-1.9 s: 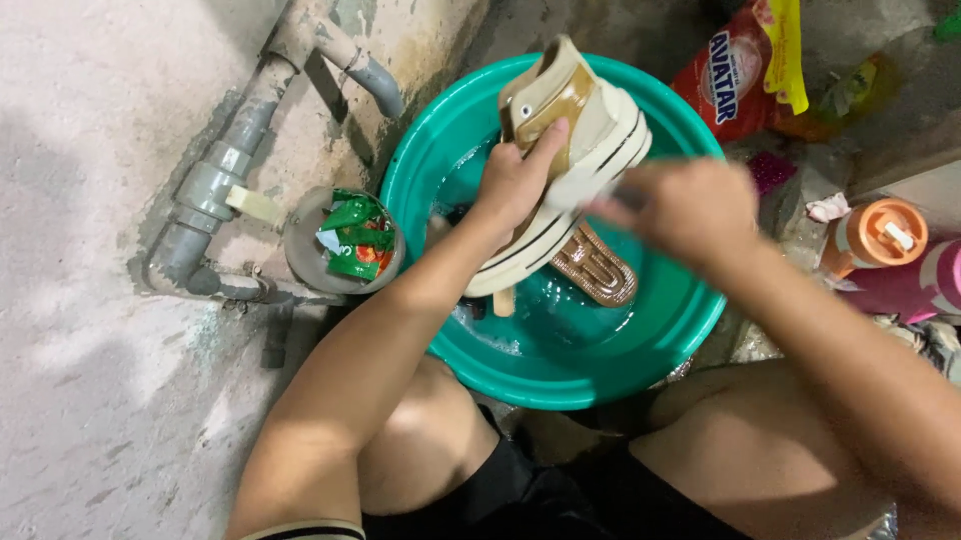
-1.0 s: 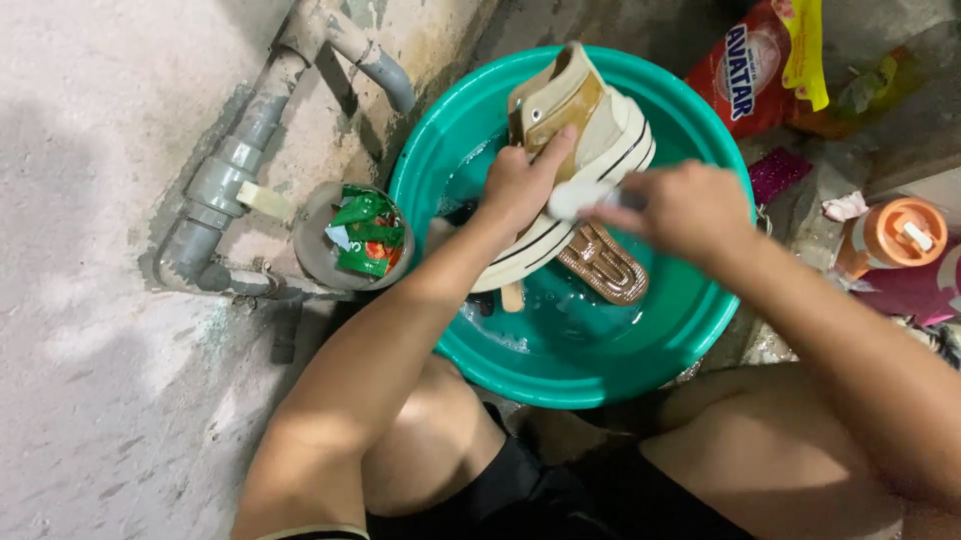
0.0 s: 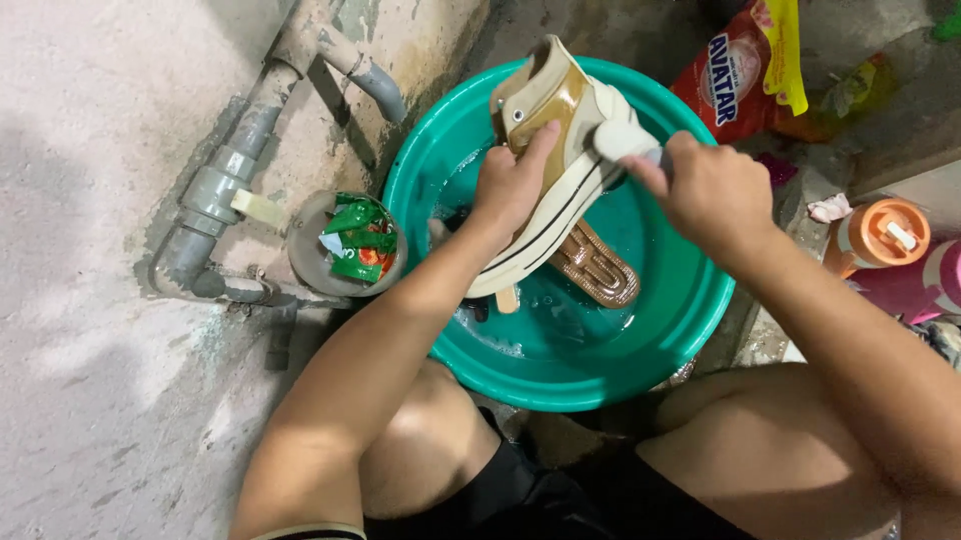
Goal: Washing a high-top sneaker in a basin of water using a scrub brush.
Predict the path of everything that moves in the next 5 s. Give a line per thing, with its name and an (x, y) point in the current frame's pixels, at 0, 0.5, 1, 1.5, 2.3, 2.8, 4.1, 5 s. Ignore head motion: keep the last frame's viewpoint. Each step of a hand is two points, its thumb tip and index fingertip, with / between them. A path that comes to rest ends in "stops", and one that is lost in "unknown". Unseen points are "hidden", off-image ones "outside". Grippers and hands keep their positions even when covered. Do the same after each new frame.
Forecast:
tan and cream high-top sneaker: (559, 165) (558, 163) (543, 164) (555, 159) (554, 169) (550, 177) (565, 189) (560, 188)
white scrub brush with grey handle: (643, 152) (582, 222) (594, 186) (591, 187) (591, 200) (658, 167) (643, 151) (659, 146)
left hand: (572, 122)/(551, 160) (556, 118)/(539, 157) (535, 110)/(532, 149) (557, 116)/(539, 156) (558, 120)/(541, 158) (565, 141)/(541, 175) (577, 199)/(557, 188) (578, 171)/(564, 187)
right hand: (628, 163)/(682, 177) (569, 238)/(614, 229) (583, 205)/(634, 202) (584, 204)/(635, 199) (581, 213)/(629, 212) (639, 193)/(678, 181) (635, 169)/(663, 157) (645, 180)/(672, 154)

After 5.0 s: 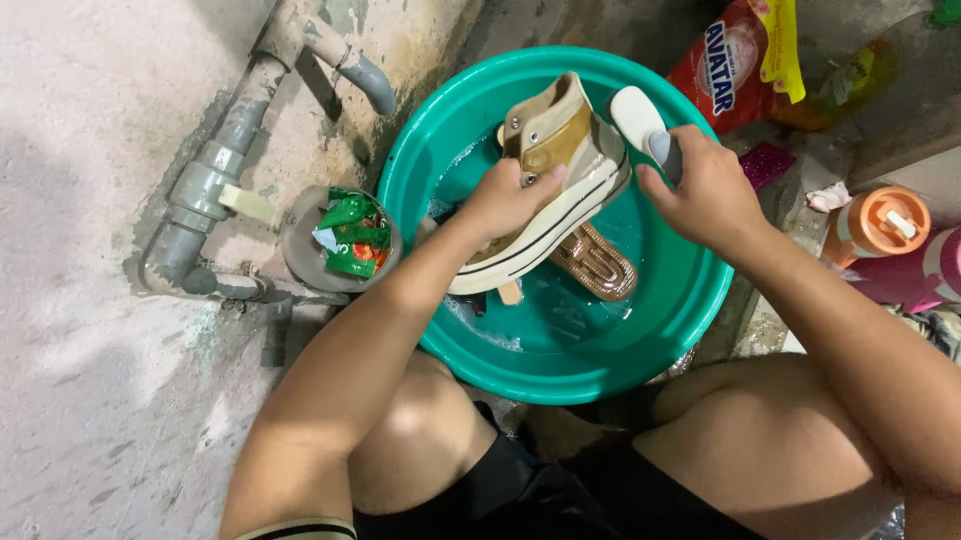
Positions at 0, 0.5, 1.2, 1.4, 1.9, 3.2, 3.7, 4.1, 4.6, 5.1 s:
tan and cream high-top sneaker: (553, 180) (536, 196) (553, 174) (543, 157) (536, 162) (545, 162) (544, 163) (547, 167) (540, 164) (536, 162)
white scrub brush with grey handle: (652, 135) (605, 178) (555, 237) (577, 185) (576, 187) (582, 192) (568, 222) (599, 173) (580, 199) (583, 189)
left hand: (570, 162)/(557, 179) (558, 138)/(551, 174) (562, 137)/(542, 165) (562, 117)/(543, 149) (533, 109)/(522, 134) (546, 123)/(533, 143) (545, 120)/(530, 143) (551, 123)/(535, 144) (536, 115)/(525, 138) (528, 111)/(515, 135)
right hand: (638, 170)/(666, 144) (607, 206)/(611, 168) (562, 252)/(585, 234) (582, 202)/(619, 192) (582, 207)/(606, 202) (590, 211)/(621, 198) (577, 238)/(610, 226) (602, 195)/(633, 188) (583, 220)/(613, 212) (592, 212)/(618, 200)

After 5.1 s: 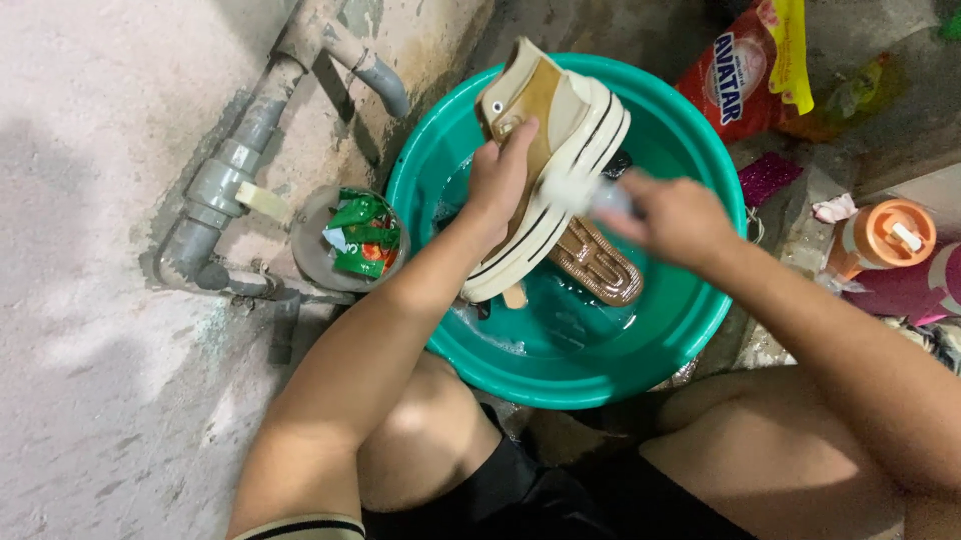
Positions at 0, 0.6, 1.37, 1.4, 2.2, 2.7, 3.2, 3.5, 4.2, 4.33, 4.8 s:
tan and cream high-top sneaker: (547, 165) (553, 164) (557, 162) (563, 159) (549, 158) (550, 162) (552, 163) (554, 160) (520, 140) (507, 122) (500, 121)
white scrub brush with grey handle: (592, 193) (586, 235) (576, 229) (578, 225) (597, 180) (583, 215) (602, 181) (592, 190) (590, 230) (599, 264) hidden
left hand: (540, 115)/(525, 139) (545, 114)/(534, 138) (555, 124)/(545, 153) (560, 128)/(546, 156) (550, 116)/(535, 135) (553, 121)/(543, 146) (556, 127)/(547, 146) (559, 125)/(545, 145) (528, 120)/(523, 117) (507, 100)/(509, 120) (509, 89)/(503, 109)
right hand: (600, 217)/(626, 205) (594, 256)/(629, 240) (586, 239)/(618, 230) (583, 245)/(617, 234) (587, 200)/(633, 210) (583, 236)/(624, 230) (596, 203)/(643, 204) (584, 215)/(628, 216) (621, 263)/(618, 238) (630, 273)/(618, 265) (464, 281)/(469, 271)

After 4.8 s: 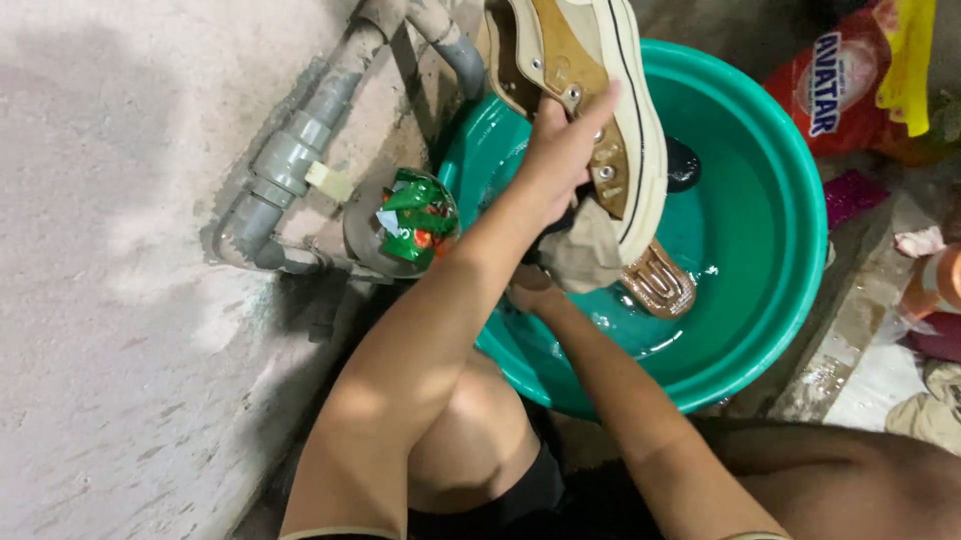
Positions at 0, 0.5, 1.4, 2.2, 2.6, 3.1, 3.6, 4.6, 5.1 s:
tan and cream high-top sneaker: (595, 120) (616, 118) (605, 130) (650, 176) (661, 177) (650, 177) (658, 175) (653, 194) (648, 191)
white scrub brush with grey handle: hidden hidden hidden (685, 237) (655, 239) (664, 227) (706, 179) (731, 167) (722, 167)
left hand: (617, 86)/(597, 105) (623, 102)/(627, 86) (614, 110)/(608, 92) (652, 142)/(655, 160) (677, 141)/(651, 164) (671, 141)/(637, 167) (660, 108)/(640, 164) (656, 136)/(634, 190) (658, 127)/(633, 183)
right hand: (511, 276)/(516, 265) (532, 271)/(539, 272) (617, 284)/(616, 273) (710, 259)/(733, 250) (667, 255)/(690, 245) (676, 245)/(711, 239) (711, 199)/(748, 204) (733, 191)/(764, 198) (719, 188)/(754, 198)

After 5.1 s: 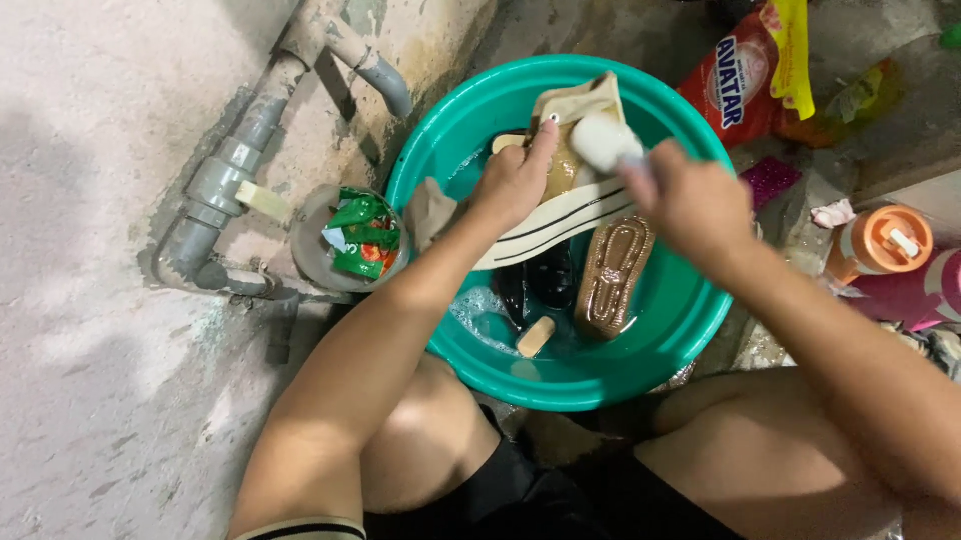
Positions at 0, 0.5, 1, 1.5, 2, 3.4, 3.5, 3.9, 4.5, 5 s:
tan and cream high-top sneaker: (559, 180) (545, 160) (550, 157) (553, 153) (548, 159) (559, 160) (547, 162) (551, 166) (545, 160) (547, 159)
white scrub brush with grey handle: (622, 154) (582, 176) (587, 188) (573, 203) (572, 209) (594, 195) (641, 140) (589, 200) (575, 192) (616, 158)
left hand: (553, 122)/(549, 176) (520, 97)/(538, 138) (525, 100)/(534, 145) (535, 110)/(526, 145) (532, 107)/(526, 142) (544, 109)/(536, 142) (539, 109)/(534, 145) (538, 110)/(525, 146) (527, 104)/(517, 140) (537, 106)/(527, 146)
right hand: (620, 173)/(654, 179) (592, 185)/(629, 190) (597, 198)/(625, 203) (583, 213)/(620, 217) (581, 227)/(612, 218) (607, 211)/(636, 213) (638, 160)/(671, 170) (597, 216)/(625, 218) (577, 211)/(611, 213) (625, 174)/(653, 176)

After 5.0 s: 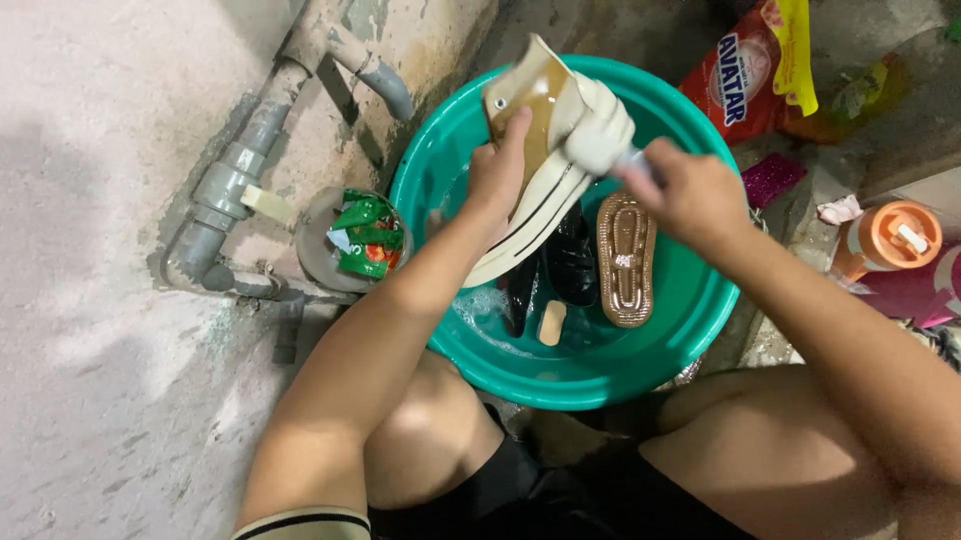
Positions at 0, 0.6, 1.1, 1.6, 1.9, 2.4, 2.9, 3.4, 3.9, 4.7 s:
tan and cream high-top sneaker: (547, 159) (576, 175) (580, 192) (532, 160) (535, 148) (565, 159) (577, 151) (559, 182) (565, 165) (570, 154)
white scrub brush with grey handle: (616, 158) (709, 107) (694, 110) (668, 170) (675, 168) (689, 165) (705, 161) (659, 149) (622, 165) (601, 186)
left hand: (535, 107)/(527, 146) (599, 145)/(576, 172) (597, 182)/(576, 203) (546, 154)/(543, 140) (549, 130)/(527, 107) (570, 136)/(534, 113) (602, 118)/(574, 115) (536, 111)/(535, 125) (564, 108)/(565, 143) (555, 107)/(562, 150)
right hand: (625, 172)/(653, 174) (651, 165)/(695, 150) (643, 159)/(693, 145) (667, 187)/(681, 183) (587, 259)/(589, 238) (527, 306)/(545, 291) (709, 165)/(733, 165) (670, 160)/(681, 160) (623, 178)/(644, 178) (608, 205)/(634, 193)

